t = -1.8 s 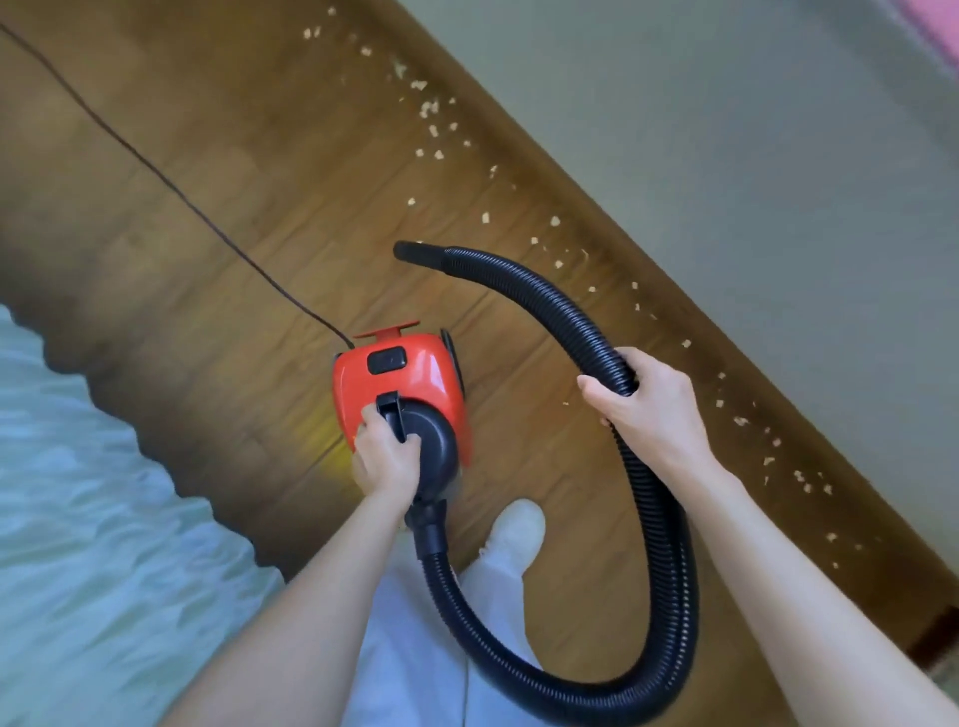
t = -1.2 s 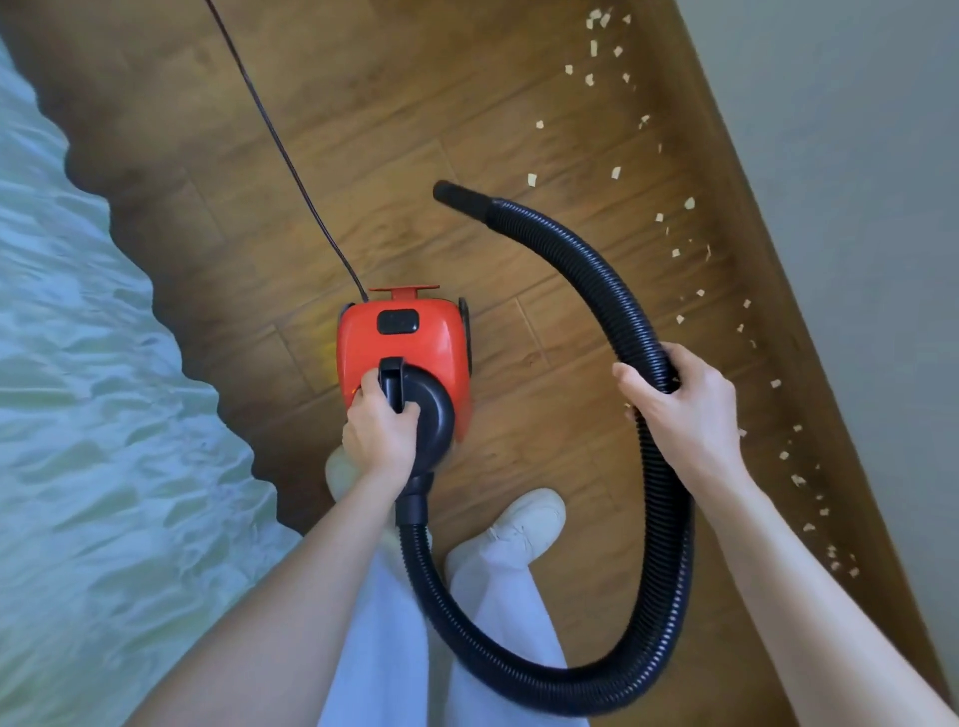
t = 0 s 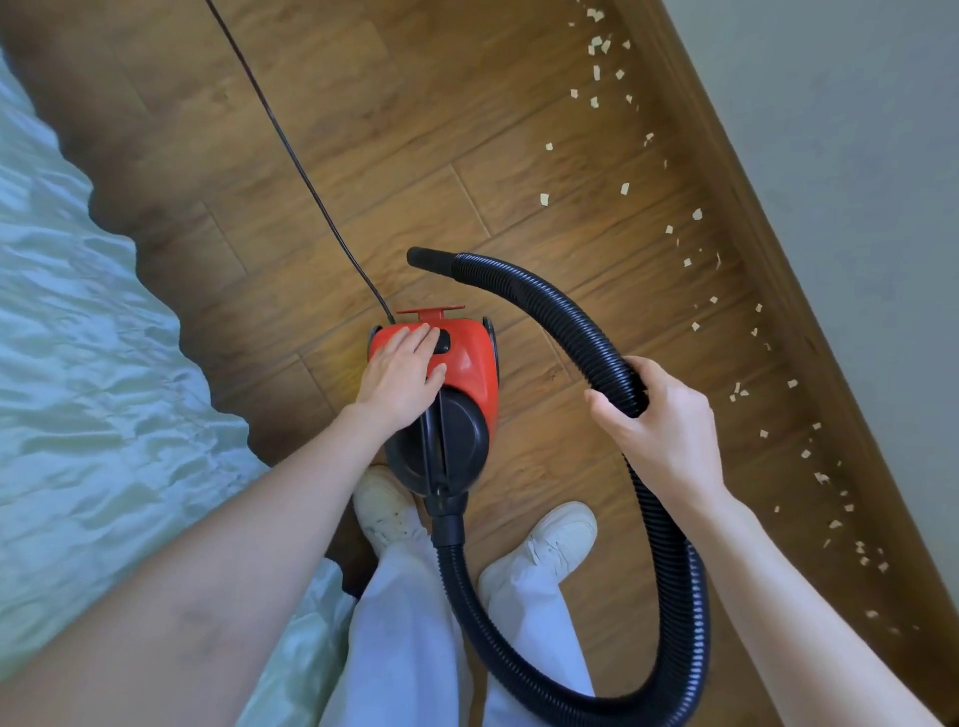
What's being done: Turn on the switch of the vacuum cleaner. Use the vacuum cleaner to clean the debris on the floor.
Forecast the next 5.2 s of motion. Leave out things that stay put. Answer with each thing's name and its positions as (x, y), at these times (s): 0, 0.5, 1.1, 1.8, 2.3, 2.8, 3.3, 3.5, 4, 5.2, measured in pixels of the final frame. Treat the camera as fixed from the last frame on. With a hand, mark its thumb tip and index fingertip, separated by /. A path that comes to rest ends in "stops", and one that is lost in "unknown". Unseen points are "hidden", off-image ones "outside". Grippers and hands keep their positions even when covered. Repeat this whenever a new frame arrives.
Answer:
black ribbed vacuum hose with nozzle: (662, 513) (607, 509) (600, 504) (724, 586) outside outside outside outside outside outside
left hand: (443, 360)/(431, 323) (458, 372)/(442, 335) (473, 384)/(443, 332) (618, 449)/(604, 393) outside outside outside outside outside outside
right hand: (591, 385)/(612, 359) (534, 383)/(556, 354) (540, 378)/(563, 361) (702, 407)/(731, 389) outside outside outside outside outside outside

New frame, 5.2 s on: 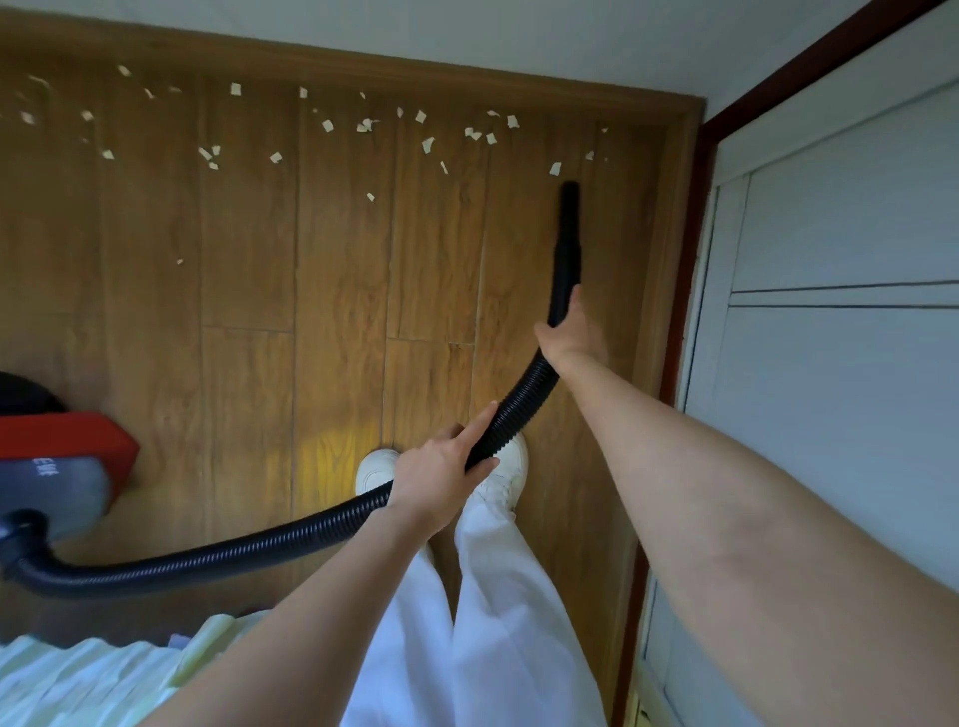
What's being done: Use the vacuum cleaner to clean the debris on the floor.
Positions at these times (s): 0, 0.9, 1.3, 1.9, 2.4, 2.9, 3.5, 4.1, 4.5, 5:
black ribbed vacuum hose with nozzle: (502, 427) (519, 391) (500, 388) (525, 360) (475, 370) (474, 369) (480, 349) (458, 357) (458, 383) (427, 385)
left hand: (492, 447)/(488, 387) (512, 403)/(513, 346) (496, 406)/(486, 347) (518, 372)/(517, 314) (472, 394)/(458, 333) (469, 384)/(456, 326) (466, 365)/(457, 307) (450, 378)/(432, 316) (448, 411)/(431, 345) (412, 414)/(394, 353)
right hand: (543, 320)/(581, 282) (573, 292)/(617, 261) (527, 277)/(560, 234) (568, 256)/(608, 222) (493, 261)/(521, 213) (497, 260)/(528, 216) (514, 246)/(551, 205) (478, 242)/(511, 198) (472, 278)/(499, 230) (441, 279)/(468, 229)

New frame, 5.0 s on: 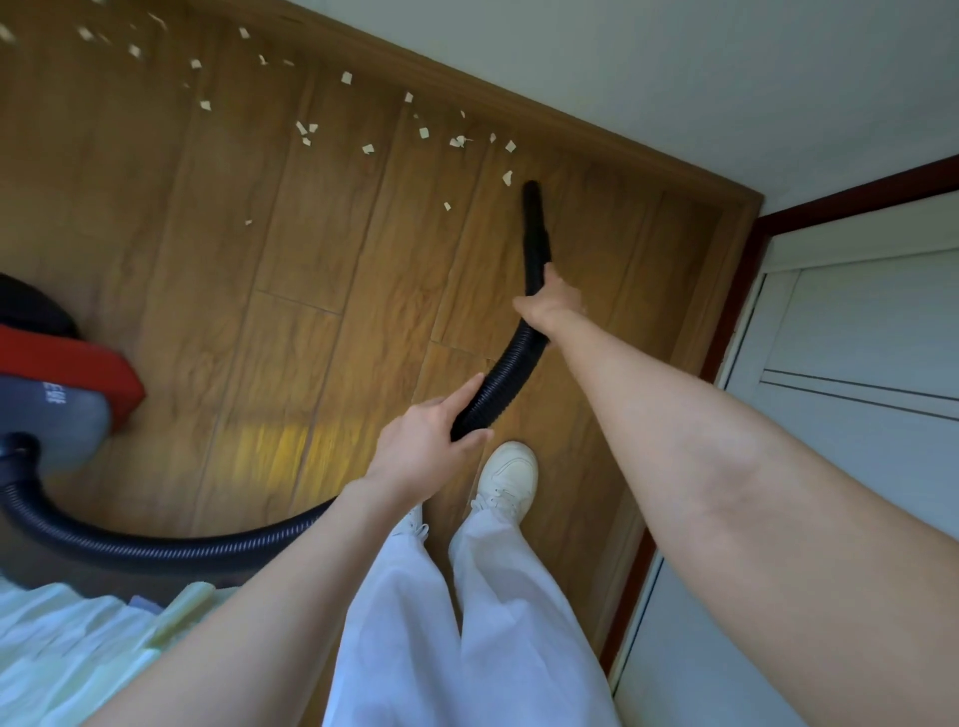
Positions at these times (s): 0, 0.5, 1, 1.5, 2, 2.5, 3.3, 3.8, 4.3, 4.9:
black ribbed vacuum hose with nozzle: (493, 396) (466, 402) (494, 423) (446, 396) (507, 363) (445, 367) (405, 430) (349, 321) (367, 317) (260, 291)
left hand: (490, 420)/(481, 360) (464, 437)/(446, 373) (474, 459)/(465, 397) (442, 430)/(420, 371) (492, 383)/(487, 329) (445, 395)/(423, 340) (389, 466)/(379, 400) (326, 336)/(321, 284) (332, 330)/(335, 282) (236, 305)/(225, 260)
right hand: (520, 300)/(551, 260) (464, 306)/(481, 255) (508, 337)/(541, 295) (444, 293)/(462, 245) (535, 274)/(567, 237) (446, 264)/(464, 218) (425, 331)/(457, 287) (377, 227)/(400, 178) (412, 235)/(445, 193) (284, 195)/(290, 140)

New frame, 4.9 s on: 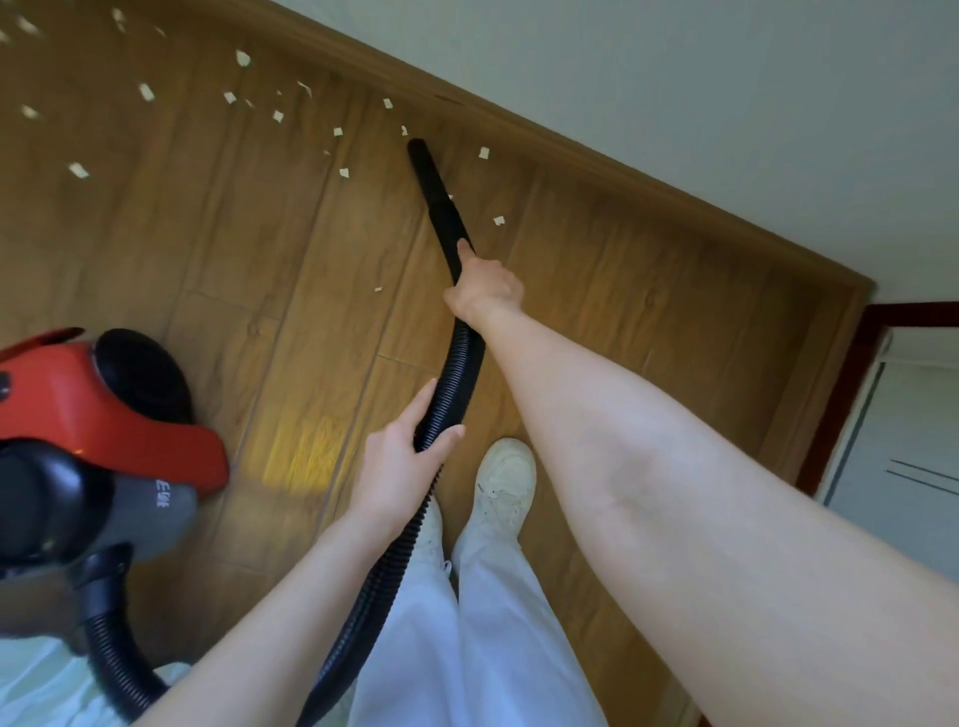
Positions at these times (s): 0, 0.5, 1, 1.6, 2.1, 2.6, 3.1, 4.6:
black ribbed vacuum hose with nozzle: (453, 393) (538, 397) (440, 396) (519, 396) (447, 412) (518, 393) (495, 408) (359, 472)
left hand: (460, 423)/(439, 371) (535, 430)/(521, 375) (448, 429)/(424, 378) (525, 435)/(505, 375) (458, 450)/(434, 392) (524, 427)/(500, 372) (502, 443)/(481, 386) (335, 512)/(341, 450)
right hand: (461, 288)/(466, 232) (558, 309)/(585, 264) (442, 292)/(443, 235) (535, 297)/(552, 247) (452, 298)/(458, 245) (519, 296)/(537, 246) (500, 307)/(521, 260) (404, 362)/(428, 313)

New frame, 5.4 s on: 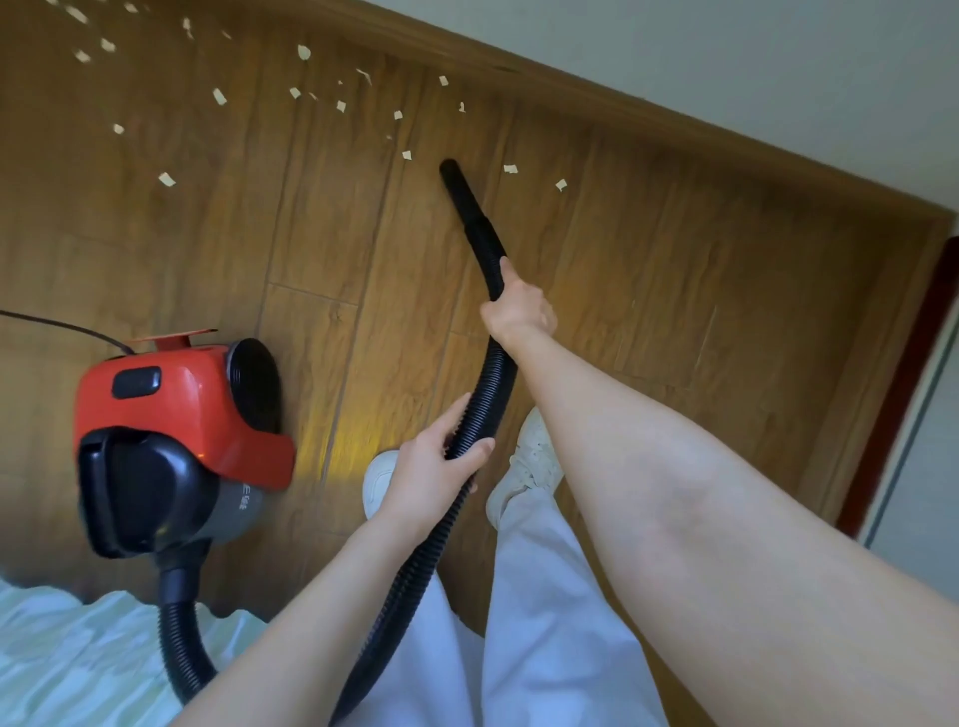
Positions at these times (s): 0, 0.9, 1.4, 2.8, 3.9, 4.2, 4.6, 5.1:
black ribbed vacuum hose with nozzle: (485, 408) (504, 414) (563, 460) (403, 331) (405, 359) (425, 336) (419, 329) (379, 332)
left hand: (491, 440)/(474, 389) (513, 446)/(495, 392) (564, 505)/(562, 443) (388, 352)/(384, 306) (386, 390)/(384, 311) (413, 362)/(404, 288) (406, 363)/(401, 286) (382, 361)/(351, 288)
right hand: (497, 300)/(510, 253) (509, 310)/(521, 261) (575, 362)/(593, 314) (425, 236)/(429, 186) (436, 259)/(468, 220) (449, 232)/(482, 194) (446, 233)/(482, 197) (373, 225)/(398, 176)

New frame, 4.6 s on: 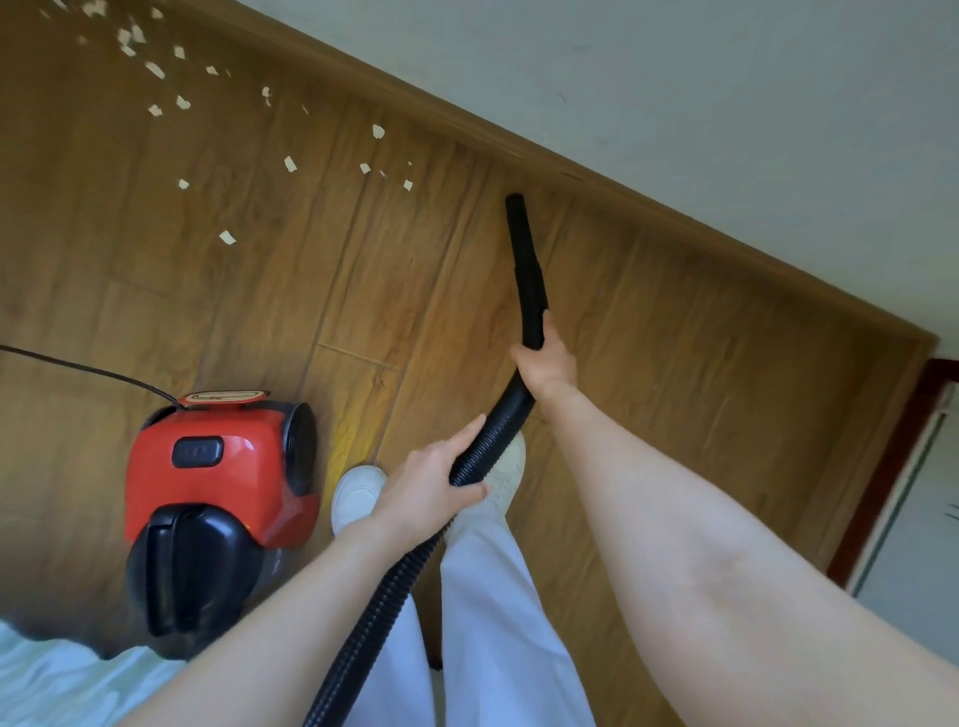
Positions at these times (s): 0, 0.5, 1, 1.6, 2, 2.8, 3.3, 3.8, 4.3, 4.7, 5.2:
black ribbed vacuum hose with nozzle: (491, 438) (458, 443) (478, 468) (404, 390) (477, 435) (452, 426) (332, 383) (388, 441) (287, 451) (352, 459) (234, 368)
left hand: (489, 483)/(485, 405) (469, 482)/(443, 408) (480, 515)/(461, 441) (411, 428)/(376, 362) (476, 477)/(454, 407) (459, 468)/(428, 394) (338, 415)/(290, 360) (385, 486)/(345, 418) (288, 486)/(235, 432) (338, 512)/(298, 445) (226, 392)/(171, 347)
right hand: (518, 343)/(550, 307) (454, 333)/(477, 284) (479, 365)/(501, 318) (387, 283)/(404, 233) (473, 331)/(493, 284) (443, 318)/(461, 268) (298, 271)/(312, 215) (365, 337)/(381, 279) (250, 345)/(254, 283) (332, 354)/(348, 297) (187, 262)/(185, 201)

